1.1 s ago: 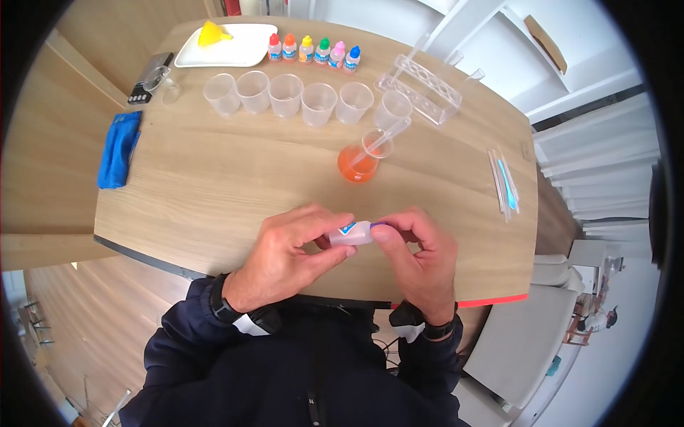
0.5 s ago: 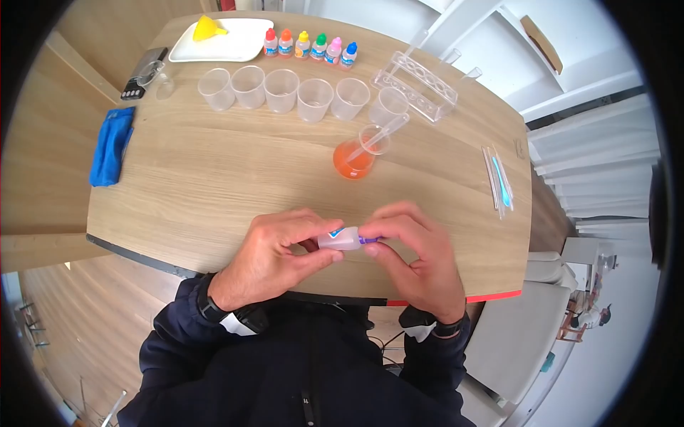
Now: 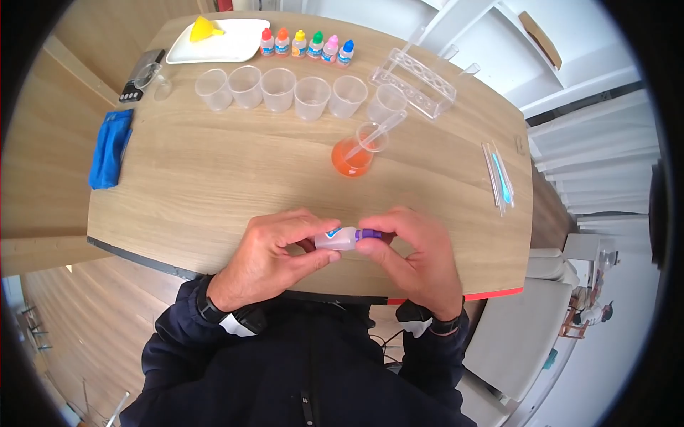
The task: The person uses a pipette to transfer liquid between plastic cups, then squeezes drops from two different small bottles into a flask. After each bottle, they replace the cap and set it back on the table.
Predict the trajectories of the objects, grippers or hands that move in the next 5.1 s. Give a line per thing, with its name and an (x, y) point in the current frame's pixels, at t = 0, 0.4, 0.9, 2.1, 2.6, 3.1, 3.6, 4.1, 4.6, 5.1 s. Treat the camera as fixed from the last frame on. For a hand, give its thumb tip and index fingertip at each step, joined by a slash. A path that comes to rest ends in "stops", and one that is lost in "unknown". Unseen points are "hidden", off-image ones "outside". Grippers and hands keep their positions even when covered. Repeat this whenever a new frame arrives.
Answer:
small translucent dropper bottle with purple collar: (336, 239) (317, 198) (341, 123) (341, 124) (338, 230) (331, 239) (331, 245) (336, 252) (338, 256) (333, 253)
purple bottle cap: (371, 234) (414, 203) (418, 197) (421, 198) (393, 224) (370, 239) (364, 239) (364, 252) (367, 256) (360, 247)
left hand: (331, 260)/(340, 226) (309, 219)/(316, 185) (321, 137)/(340, 108) (325, 138)/(342, 111) (334, 248)/(342, 217) (323, 255)/(333, 225) (324, 260)/(333, 230) (327, 269)/(337, 239) (330, 270)/(336, 241) (325, 265)/(330, 240)
right hand: (362, 248)/(364, 223) (404, 211)/(407, 196) (411, 202)/(412, 191) (412, 202)/(413, 191) (388, 235)/(388, 214) (368, 249)/(364, 230) (358, 250)/(361, 237) (356, 253)/(365, 249) (362, 259)/(367, 251) (355, 253)/(354, 249)

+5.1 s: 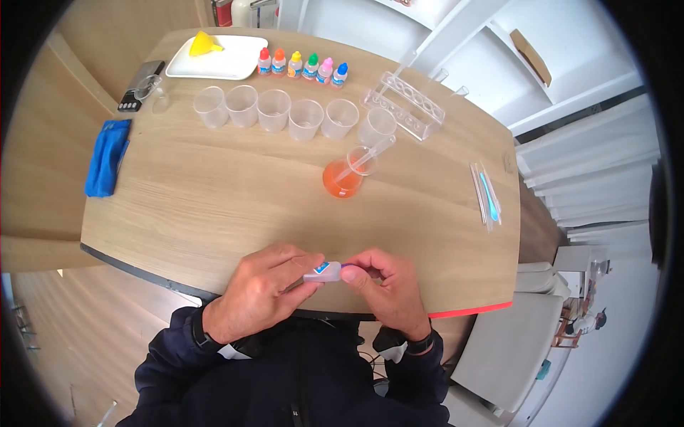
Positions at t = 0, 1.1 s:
small translucent dropper bottle with purple collar: (323, 271) (361, 64)
purple bottle cap: (348, 266) (384, 54)
left hand: (315, 283)/(320, 259) (267, 267)/(262, 239)
right hand: (344, 272)/(343, 268) (390, 61)/(378, 47)

